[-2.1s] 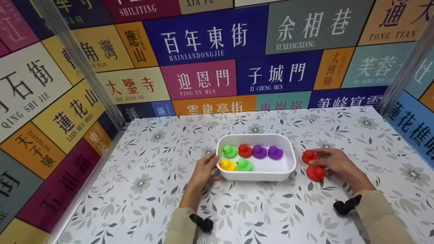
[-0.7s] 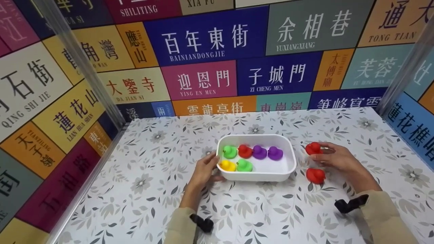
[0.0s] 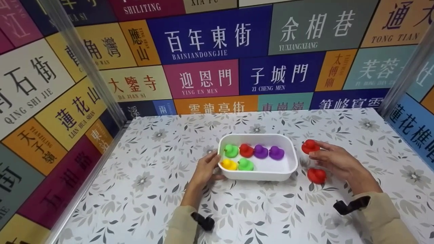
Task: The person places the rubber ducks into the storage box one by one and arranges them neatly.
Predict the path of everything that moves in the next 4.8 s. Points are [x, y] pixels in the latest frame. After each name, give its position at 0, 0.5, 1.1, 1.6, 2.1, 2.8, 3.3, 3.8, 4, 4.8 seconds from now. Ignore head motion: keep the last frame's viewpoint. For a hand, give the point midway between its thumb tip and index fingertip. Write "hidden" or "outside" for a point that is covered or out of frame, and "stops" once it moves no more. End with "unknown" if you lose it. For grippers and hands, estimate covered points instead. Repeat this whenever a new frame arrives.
red rubber duck: [310, 146] [304, 145] [287, 146] [271, 148] [263, 155] [260, 163] stops
right hand: [313, 143] [311, 139] [293, 140] [278, 144] [270, 150] [267, 160] [269, 160] [273, 149] [277, 147] [309, 152]

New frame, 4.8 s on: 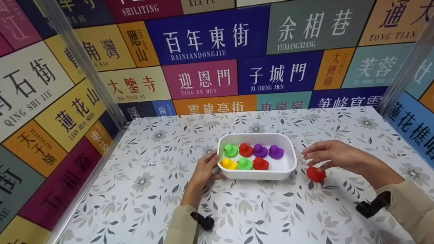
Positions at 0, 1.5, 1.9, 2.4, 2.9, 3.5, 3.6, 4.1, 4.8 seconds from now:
red rubber duck: [316, 174] [318, 178] [319, 180] [317, 177] [316, 177] [315, 176] [314, 175] [312, 171] [296, 154]
right hand: [308, 151] [315, 165] [317, 168] [324, 169] [319, 173] [317, 173] [316, 171] [316, 165] [299, 150]

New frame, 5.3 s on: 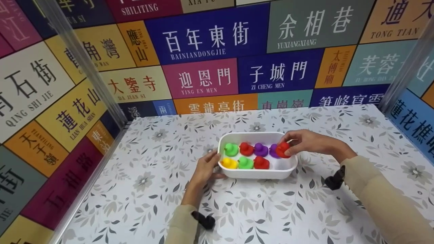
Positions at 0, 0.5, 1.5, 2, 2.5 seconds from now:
red rubber duck: [283, 150] [277, 152] [276, 162] [276, 163] hidden
right hand: [286, 147] [278, 149] [280, 160] [279, 160] unknown

